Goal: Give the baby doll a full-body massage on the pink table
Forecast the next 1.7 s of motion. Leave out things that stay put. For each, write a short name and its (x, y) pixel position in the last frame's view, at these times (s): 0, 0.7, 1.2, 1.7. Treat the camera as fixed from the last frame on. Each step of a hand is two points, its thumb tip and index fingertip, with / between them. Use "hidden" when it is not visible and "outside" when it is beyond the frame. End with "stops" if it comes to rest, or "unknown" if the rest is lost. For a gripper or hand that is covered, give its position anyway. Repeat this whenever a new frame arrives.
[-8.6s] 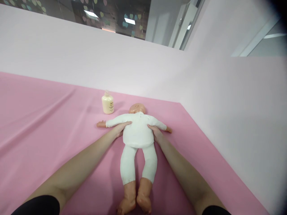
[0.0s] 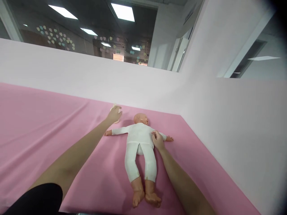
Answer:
left hand: (121, 113)/(122, 111) (147, 118)/(143, 112) (144, 120)/(145, 116) (137, 120)/(138, 114)
right hand: (154, 134)/(151, 134) (153, 133)/(151, 133) (151, 128)/(148, 127) (144, 118)/(142, 116)

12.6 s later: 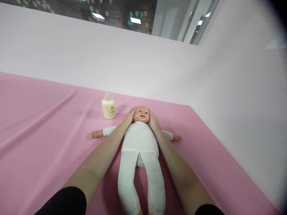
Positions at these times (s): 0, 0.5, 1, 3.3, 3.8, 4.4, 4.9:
left hand: (137, 108)/(139, 107) (141, 113)/(140, 106) (141, 112)/(141, 105) (137, 108)/(139, 106) (142, 114)/(142, 106) (140, 112)/(141, 106) (140, 112)/(141, 106)

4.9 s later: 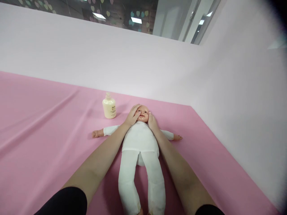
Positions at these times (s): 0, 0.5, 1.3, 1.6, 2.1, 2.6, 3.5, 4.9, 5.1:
right hand: (150, 112)/(144, 112) (143, 115)/(149, 108) (146, 113)/(148, 108) (145, 114)/(149, 108) (151, 111)/(148, 108) (149, 113)/(145, 113) (142, 116)/(148, 109) (149, 112)/(146, 109) (151, 111)/(146, 110)

